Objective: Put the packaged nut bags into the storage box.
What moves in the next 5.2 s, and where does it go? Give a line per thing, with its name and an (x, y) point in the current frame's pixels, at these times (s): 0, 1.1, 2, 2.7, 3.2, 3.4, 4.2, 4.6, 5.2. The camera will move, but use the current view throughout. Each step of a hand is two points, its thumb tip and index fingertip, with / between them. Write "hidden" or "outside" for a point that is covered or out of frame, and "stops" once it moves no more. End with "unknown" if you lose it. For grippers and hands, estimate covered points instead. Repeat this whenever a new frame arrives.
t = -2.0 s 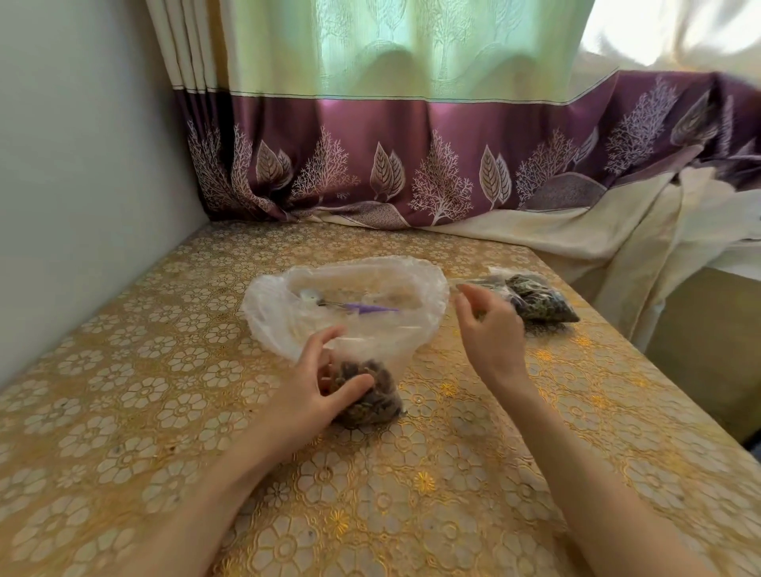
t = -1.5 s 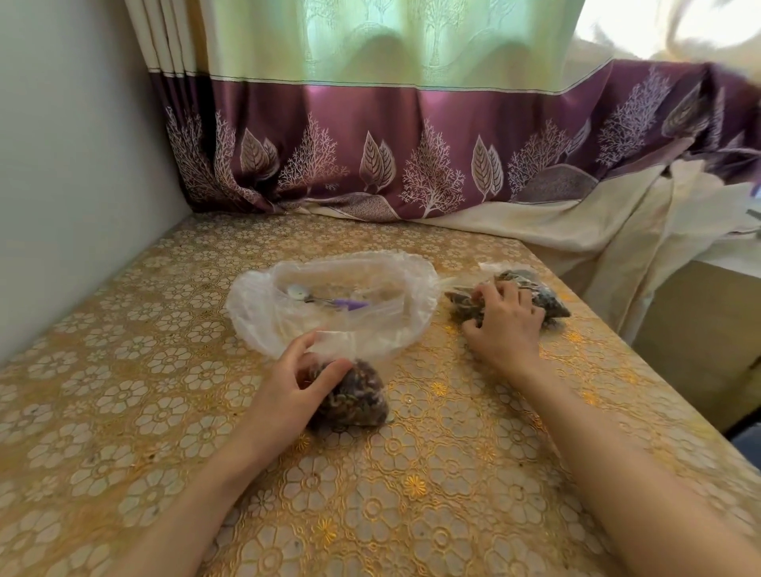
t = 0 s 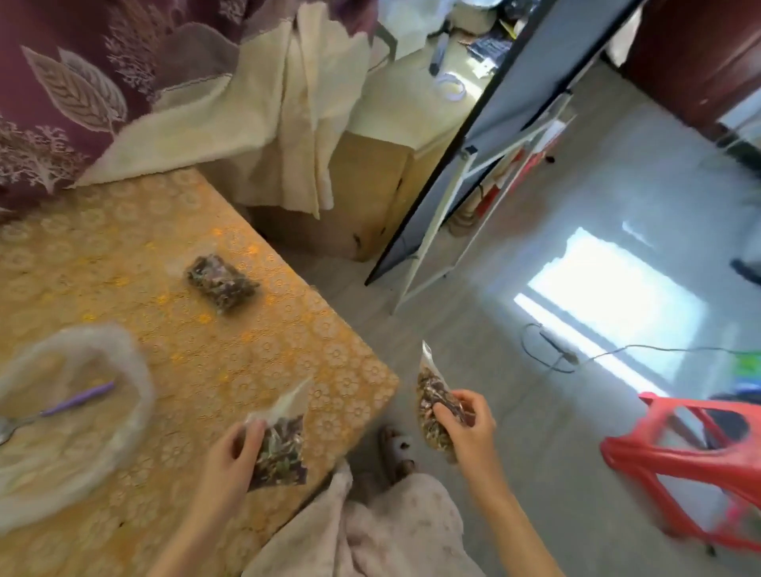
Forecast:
small clear bag of nuts: (279, 445) (609, 298) (710, 133) (743, 73) outside outside outside outside outside
small clear bag of nuts: (436, 404) (733, 399) outside outside outside outside outside outside outside
left hand: (264, 421)/(273, 428) (604, 278)/(610, 286) (706, 119)/(707, 129) (737, 63)/(743, 68) outside outside outside outside outside
right hand: (432, 406)/(442, 396) (734, 397)/(756, 398) outside outside outside outside outside outside outside

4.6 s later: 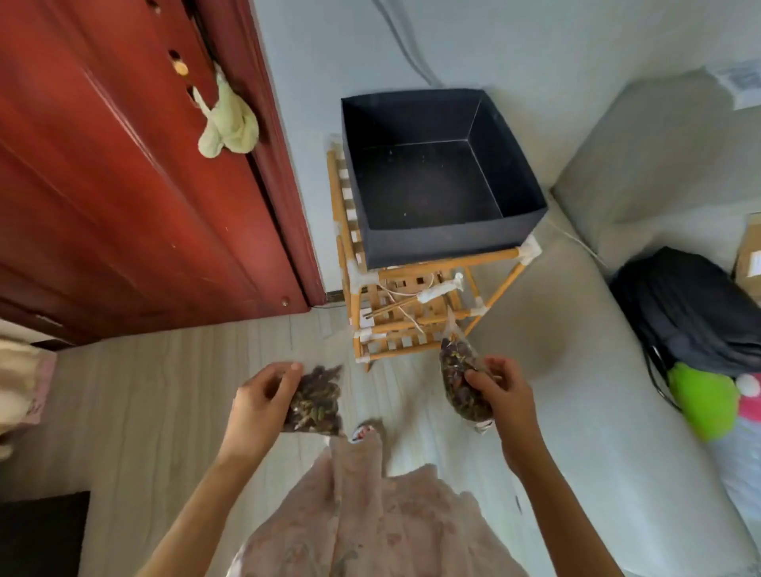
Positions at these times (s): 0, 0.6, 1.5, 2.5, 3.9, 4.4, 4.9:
small clear bag of nuts: (314, 397) (407, 184) (415, 189) hidden hidden hidden hidden
small clear bag of nuts: (464, 376) (458, 175) (439, 197) hidden hidden hidden hidden
left hand: (296, 365)/(306, 375) (389, 160)/(387, 168) (392, 163)/(393, 159) outside/(514, 568) outside unknown
right hand: (463, 375)/(472, 363) (451, 178)/(465, 166) (433, 163)/(430, 174) (368, 402)/(376, 407) outside unknown

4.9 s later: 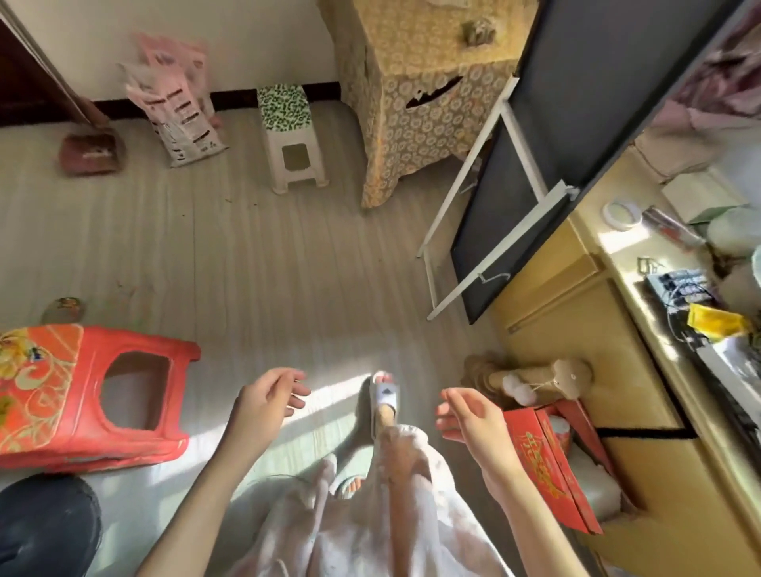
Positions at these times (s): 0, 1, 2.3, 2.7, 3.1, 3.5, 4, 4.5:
small clear bag of nuts: (480, 32) (480, 32) (480, 32) (476, 40) (462, 25) (435, 44) (360, 78) (268, 132)
left hand: (285, 378)/(304, 381) (291, 107)/(302, 111) outside outside outside outside (400, 21)/(394, 23) (366, 94)/(356, 100)
right hand: (446, 392)/(438, 399) (410, 116)/(404, 117) (477, 28)/(481, 45) (476, 27)/(485, 53) (462, 20)/(465, 34) (432, 42)/(432, 51) (359, 83)/(368, 80) (277, 123)/(289, 147)

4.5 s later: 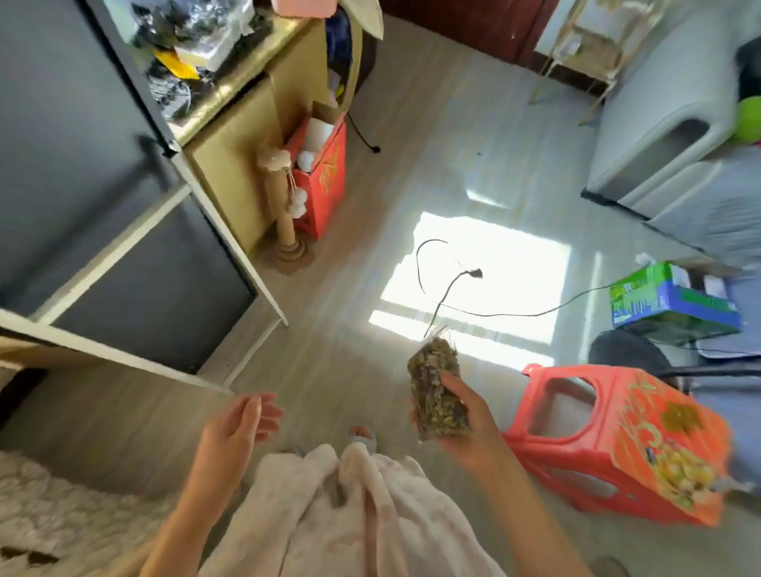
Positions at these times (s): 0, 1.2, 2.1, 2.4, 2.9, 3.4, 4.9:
small clear bag of nuts: (436, 388) (503, 156) (567, 39) outside outside outside outside
left hand: (255, 400)/(276, 401) (407, 106)/(413, 115) outside/(482, 1) outside outside outside outside
right hand: (427, 378)/(410, 379) (502, 142)/(497, 161) (567, 32)/(567, 37) outside outside outside outside

